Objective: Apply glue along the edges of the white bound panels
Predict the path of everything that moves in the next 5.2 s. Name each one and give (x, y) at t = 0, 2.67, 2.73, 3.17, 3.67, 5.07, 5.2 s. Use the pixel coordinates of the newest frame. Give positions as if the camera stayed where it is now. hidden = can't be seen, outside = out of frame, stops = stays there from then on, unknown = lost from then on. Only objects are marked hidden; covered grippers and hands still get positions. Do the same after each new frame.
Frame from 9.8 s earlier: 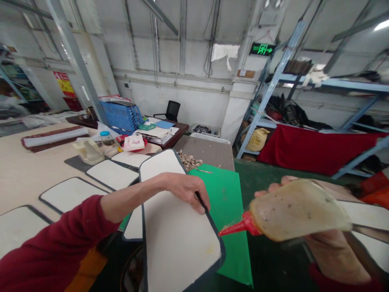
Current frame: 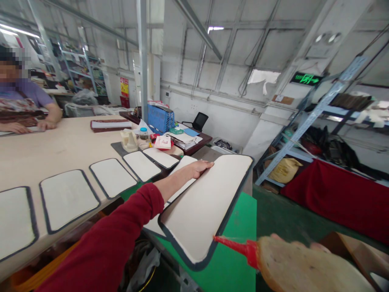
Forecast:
glue squeeze bottle with red nozzle: hidden (280, 269) (278, 268) hidden hidden hidden (334, 246)
white panel with dark bound edge: (208, 206) hidden hidden (221, 177) (230, 177) (196, 198) (192, 202)

